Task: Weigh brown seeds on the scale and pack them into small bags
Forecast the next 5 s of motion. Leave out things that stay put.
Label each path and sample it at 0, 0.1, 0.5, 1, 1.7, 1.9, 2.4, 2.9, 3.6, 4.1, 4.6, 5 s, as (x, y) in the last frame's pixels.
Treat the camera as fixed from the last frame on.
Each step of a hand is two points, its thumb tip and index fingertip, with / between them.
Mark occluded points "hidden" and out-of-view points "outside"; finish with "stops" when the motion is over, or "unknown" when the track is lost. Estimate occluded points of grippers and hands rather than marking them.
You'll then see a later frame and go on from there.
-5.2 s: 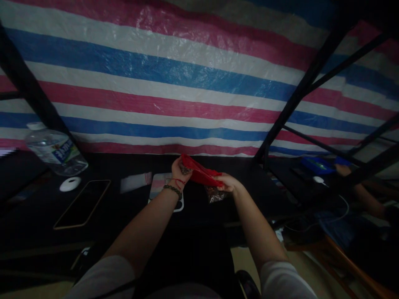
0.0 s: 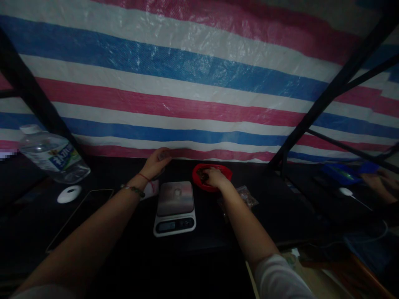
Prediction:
small clear round lid: (162, 155) (156, 158) (156, 169) (156, 172) (159, 172) (161, 173) stops
left hand: (173, 157)/(171, 151) (166, 161)/(162, 152) (164, 173)/(160, 159) (164, 175)/(163, 170) (167, 178)/(165, 164) (167, 178)/(167, 169) (168, 178)/(164, 176) stops
right hand: (206, 182)/(202, 172) (207, 180)/(203, 173) (192, 166)/(188, 163) (183, 167)/(179, 166) (205, 170)/(205, 168) (204, 179)/(205, 173) (208, 176)/(206, 174) (204, 184)/(200, 174) (206, 178)/(203, 174) (206, 180)/(204, 174) (206, 178)/(204, 174) (209, 180)/(205, 177)

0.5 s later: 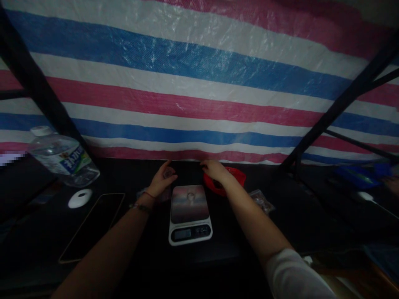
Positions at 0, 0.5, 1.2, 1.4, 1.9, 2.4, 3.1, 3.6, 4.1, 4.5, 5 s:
left hand: (176, 176)/(171, 162) (176, 178)/(175, 173) (180, 182)/(177, 167) (180, 181)/(179, 172) (181, 182)/(176, 179) stops
right hand: (204, 169)/(199, 165) (194, 169)/(189, 168) (218, 173)/(217, 170) (216, 183)/(217, 176) (221, 179)/(218, 178) (216, 187)/(212, 177) (219, 181)/(215, 177) (219, 183)/(216, 177) (219, 181)/(216, 178) (221, 184)/(216, 181) (221, 181)/(217, 178)

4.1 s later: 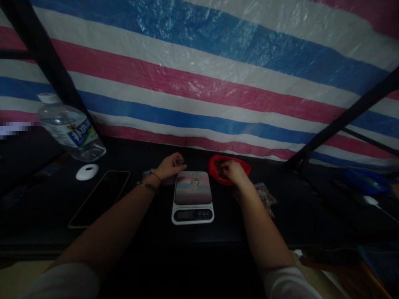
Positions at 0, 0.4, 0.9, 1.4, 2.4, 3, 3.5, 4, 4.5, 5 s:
right hand: (223, 170)/(220, 166) (225, 173)/(221, 169) (226, 170)/(222, 167) (204, 170)/(198, 169) (223, 167)/(221, 165) (225, 176)/(221, 170) (223, 171)/(221, 166) (223, 175)/(219, 169) stops

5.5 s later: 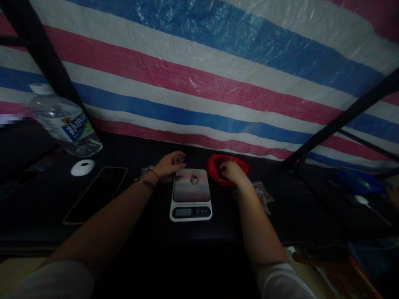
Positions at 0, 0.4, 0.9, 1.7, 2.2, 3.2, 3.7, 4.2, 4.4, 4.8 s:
right hand: (223, 173)/(219, 171) (218, 169)/(214, 167) (197, 175)/(192, 176) (209, 163)/(202, 162) (223, 176)/(221, 169) (229, 169)/(225, 165) (226, 166)/(222, 163) (204, 169)/(199, 166) (196, 171)/(191, 169) (194, 177)/(189, 176)

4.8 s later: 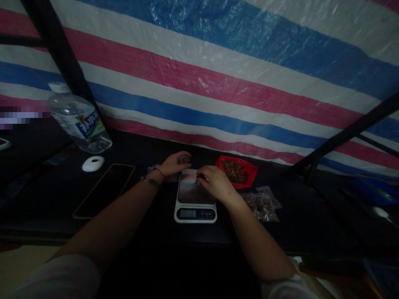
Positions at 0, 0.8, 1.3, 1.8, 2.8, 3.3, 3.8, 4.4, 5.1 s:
right hand: (200, 178)/(195, 177) (202, 179)/(198, 180) (215, 166)/(209, 164) (226, 166)/(218, 160) (225, 173)/(220, 167) (227, 172)/(223, 168) (229, 169)/(227, 165) (205, 181)/(199, 178) (204, 180)/(202, 180)

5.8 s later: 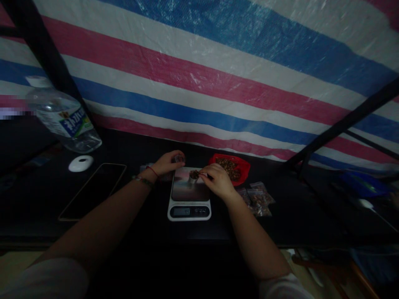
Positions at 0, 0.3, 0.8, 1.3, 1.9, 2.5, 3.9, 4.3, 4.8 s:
right hand: (199, 175)/(198, 176) (199, 175)/(197, 176) (200, 173)/(198, 174) (201, 173)/(199, 174) (226, 167)/(224, 164) (226, 168)/(221, 167) (194, 174)/(191, 174) (197, 173)/(194, 173) (202, 170)/(200, 171)

